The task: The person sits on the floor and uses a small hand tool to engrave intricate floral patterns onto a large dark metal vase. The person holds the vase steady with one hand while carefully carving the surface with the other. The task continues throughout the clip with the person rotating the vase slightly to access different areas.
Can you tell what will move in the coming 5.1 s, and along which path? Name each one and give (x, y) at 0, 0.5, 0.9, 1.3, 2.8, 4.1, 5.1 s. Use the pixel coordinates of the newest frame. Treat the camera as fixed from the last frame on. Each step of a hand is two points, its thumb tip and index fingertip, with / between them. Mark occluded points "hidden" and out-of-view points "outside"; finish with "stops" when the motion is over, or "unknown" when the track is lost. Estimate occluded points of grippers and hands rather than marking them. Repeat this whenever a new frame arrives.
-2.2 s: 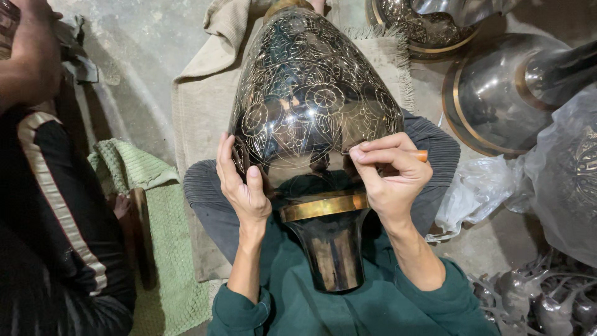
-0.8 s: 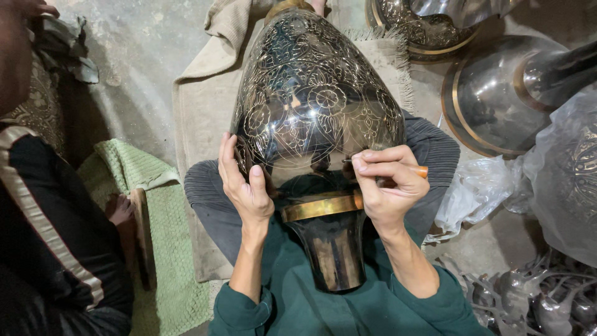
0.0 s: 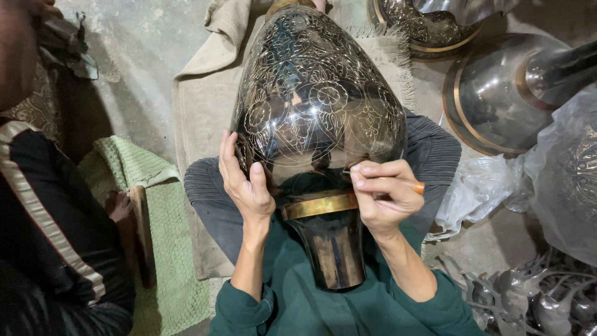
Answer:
orange-handled engraving tool: (385, 180) (380, 190) (379, 191) (387, 165) (377, 152) (379, 158) (381, 171)
right hand: (354, 171)/(359, 181) (349, 179)/(354, 192) (347, 182)/(352, 193) (352, 162)/(358, 169) (341, 149)/(346, 155) (344, 161)/(350, 169) (348, 173)/(354, 182)

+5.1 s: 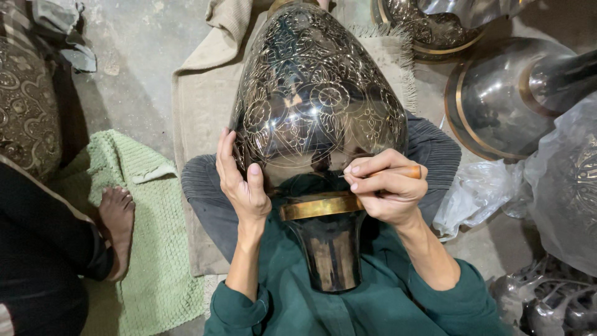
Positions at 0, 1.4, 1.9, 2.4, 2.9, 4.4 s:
orange-handled engraving tool: (382, 174) (388, 158) (389, 160) (387, 167) (386, 176) (371, 160)
right hand: (348, 174)/(353, 183) (353, 153)/(360, 158) (353, 154)/(360, 161) (355, 160)/(361, 169) (353, 168)/(358, 178) (338, 156)/(342, 155)

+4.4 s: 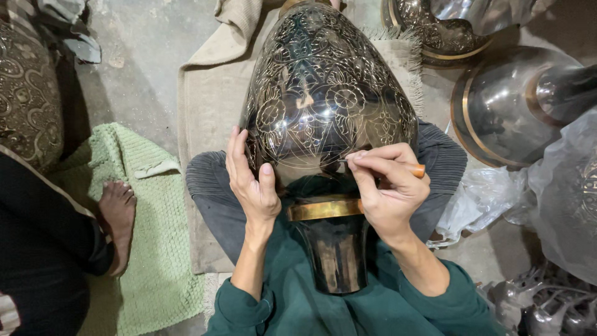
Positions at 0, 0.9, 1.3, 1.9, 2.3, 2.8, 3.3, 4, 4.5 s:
orange-handled engraving tool: (384, 165) (382, 167) (382, 167) (382, 168) (383, 167) (398, 159) (409, 162) (410, 167) (408, 171)
right hand: (351, 160)/(356, 159) (351, 160)/(354, 164) (351, 167)/(352, 171) (353, 168)/(354, 173) (352, 171)/(354, 179) (367, 169)/(374, 174) (376, 160)/(384, 161) (373, 161)/(382, 168) (374, 163)/(382, 173)

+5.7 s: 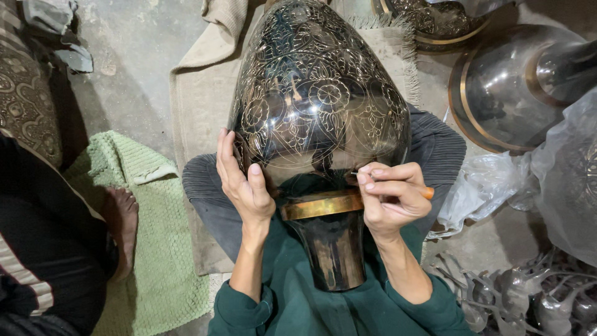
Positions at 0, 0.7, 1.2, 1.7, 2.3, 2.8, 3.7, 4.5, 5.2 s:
orange-handled engraving tool: (394, 184) (388, 189) (399, 136) (401, 141) (397, 137) (393, 136) (376, 171) (329, 131) (330, 134)
right hand: (360, 172)/(369, 185) (355, 176)/(360, 191) (369, 147)/(376, 150) (367, 151)/(374, 156) (376, 164)/(383, 167) (388, 162)/(391, 167) (342, 164)/(347, 170) (325, 158)/(314, 156) (336, 161)/(325, 167)

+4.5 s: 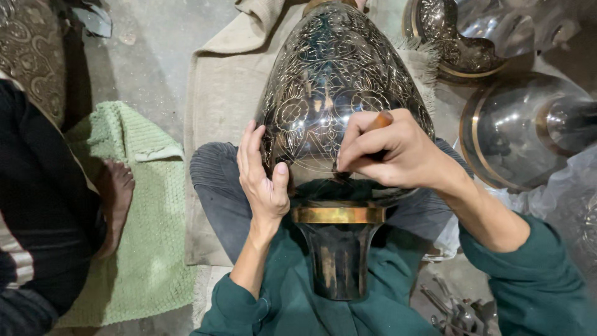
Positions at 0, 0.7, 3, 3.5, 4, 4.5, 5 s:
orange-handled engraving tool: (362, 144) (363, 147) hidden (413, 26) (438, 114) (423, 201) (443, 196)
left hand: (285, 161)/(260, 126) (285, 164)/(261, 129) (519, 206)/(581, 210) (416, 254)/(429, 242) (383, 266)/(384, 263) (250, 123)/(268, 117) (264, 115)/(272, 101)
right hand: (352, 169)/(343, 165) (362, 174)/(353, 177) unknown

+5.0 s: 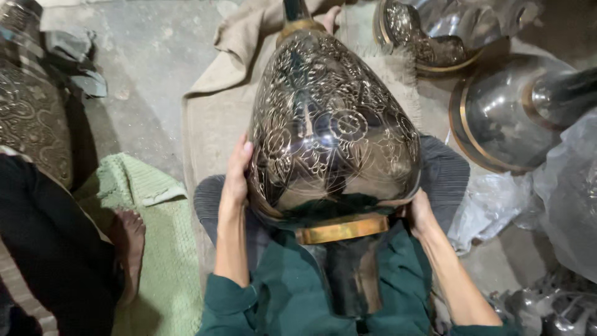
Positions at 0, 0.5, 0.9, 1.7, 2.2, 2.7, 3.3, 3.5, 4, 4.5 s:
orange-handled engraving tool: (431, 194) (451, 183) (390, 172) (384, 176) (385, 175) (385, 175) (384, 180) (383, 182) (387, 189) (388, 194)
left hand: (244, 149)/(251, 133) (241, 157)/(235, 139) (251, 162)/(239, 139) stops
right hand: (410, 181)/(392, 190) (430, 179)/(456, 152) (357, 173)/(363, 164) (351, 173)/(354, 173) (351, 174)/(354, 175) (352, 177)/(355, 176) (353, 184)/(356, 185) (351, 184)/(354, 185) (357, 189)/(358, 194) (359, 197)/(359, 199)

